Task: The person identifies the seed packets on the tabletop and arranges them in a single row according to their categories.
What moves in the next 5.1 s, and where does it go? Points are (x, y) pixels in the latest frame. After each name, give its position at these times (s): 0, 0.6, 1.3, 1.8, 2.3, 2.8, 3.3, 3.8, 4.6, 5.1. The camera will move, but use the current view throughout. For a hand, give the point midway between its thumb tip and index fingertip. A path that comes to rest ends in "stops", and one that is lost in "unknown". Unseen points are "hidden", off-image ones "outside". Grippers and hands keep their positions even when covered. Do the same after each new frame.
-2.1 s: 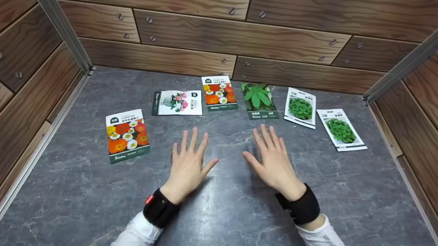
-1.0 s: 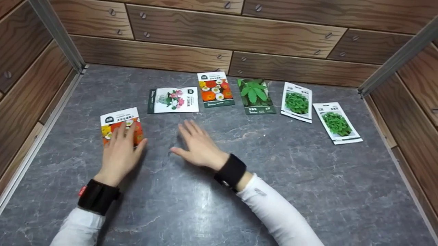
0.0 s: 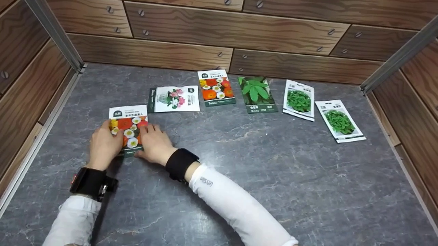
orange poppy seed packet: (129, 131) (147, 131) (178, 136) (164, 138) (154, 142) (150, 144) (147, 145) (142, 145) stops
left hand: (124, 128) (138, 127) (166, 133) (155, 132) (149, 138) (148, 141) (147, 143) (145, 145) (148, 148) (146, 139)
right hand: (147, 142) (171, 128) (202, 131) (189, 137) (179, 140) (175, 144) (171, 150) (166, 154) (162, 153) (169, 147)

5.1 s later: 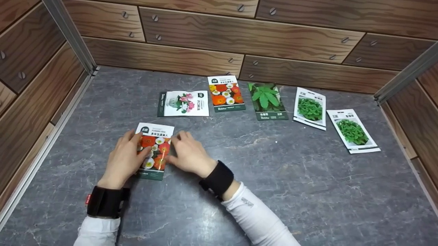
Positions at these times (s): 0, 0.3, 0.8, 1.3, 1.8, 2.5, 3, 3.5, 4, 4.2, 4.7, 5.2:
white seed packet with pink lotus flowers: (183, 103) (183, 103) (183, 103) (183, 103) (185, 103) (179, 93) (185, 99) (205, 106) (208, 127) (205, 134) (203, 141) (200, 151)
left hand: (155, 143) (158, 136) (167, 119) (171, 110) (173, 110) (171, 100) (180, 115) (199, 126) (195, 129) (195, 139) (193, 143) (194, 152)
right hand: (177, 151) (188, 140) (203, 118) (204, 108) (204, 108) (209, 105) (220, 110) (228, 112) (230, 122) (227, 127) (226, 133) (221, 144)

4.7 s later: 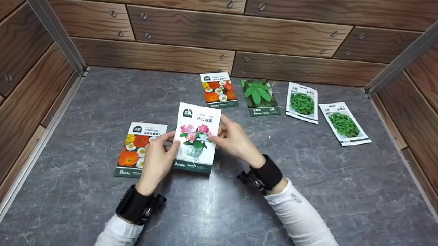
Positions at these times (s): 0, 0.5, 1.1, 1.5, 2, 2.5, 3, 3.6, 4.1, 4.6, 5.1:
white seed packet with pink lotus flowers: (196, 138) (193, 148) (189, 155) (187, 156) (186, 156) (184, 153) stops
left hand: (186, 140) (187, 150) (182, 162) (188, 157) (192, 160) (190, 158) (190, 158) (190, 158) (189, 149) (192, 139) (204, 113)
right hand: (219, 130) (214, 141) (208, 153) (206, 159) (199, 160) (197, 157) (197, 156) (197, 157) (204, 150) (219, 134) (233, 104)

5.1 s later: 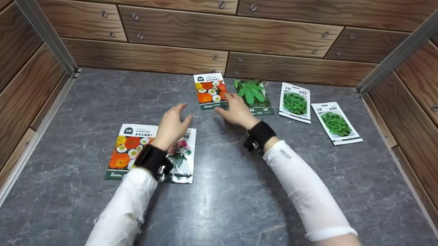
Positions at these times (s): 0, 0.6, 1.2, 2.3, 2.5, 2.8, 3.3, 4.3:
orange poppy seed packet: (211, 91) (210, 90) (208, 90) (215, 97) (215, 106) (215, 117) (218, 128) (224, 133)
left hand: (197, 114) (210, 103) (206, 102) (208, 110) (204, 116) (203, 129) (206, 138) (223, 153)
right hand: (226, 105) (226, 97) (220, 105) (235, 107) (237, 115) (238, 126) (242, 132) (246, 135)

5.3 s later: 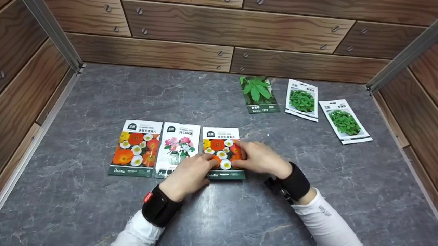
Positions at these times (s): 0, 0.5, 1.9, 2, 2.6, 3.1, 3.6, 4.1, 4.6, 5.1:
dark green mimosa leaf seed packet: (259, 94) (259, 94) (259, 94) (259, 94) (259, 94) (259, 94) (259, 94) (258, 94) (247, 98) (240, 96)
left hand: (220, 177) (218, 178) (213, 178) (214, 178) (218, 171) (216, 145) (221, 129) (239, 114) (238, 112) (237, 111)
right hand: (239, 156) (237, 157) (235, 157) (235, 157) (234, 154) (244, 141) (266, 116) (268, 101) (256, 104) (259, 102)

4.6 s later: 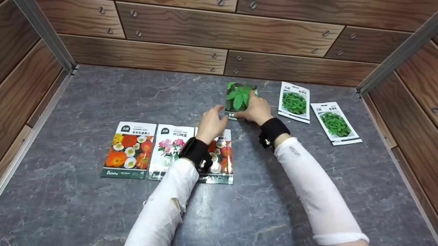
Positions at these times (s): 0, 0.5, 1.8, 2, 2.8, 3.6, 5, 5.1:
dark green mimosa leaf seed packet: (241, 100) (233, 99) (247, 114) (250, 120) (260, 132) (258, 151) (253, 156) (253, 156)
left hand: (232, 114) (230, 113) (234, 127) (236, 132) (252, 148) (256, 173) (251, 177) (251, 177)
right hand: (250, 106) (252, 104) (270, 122) (273, 130) (282, 136) (279, 150) (271, 156) (271, 156)

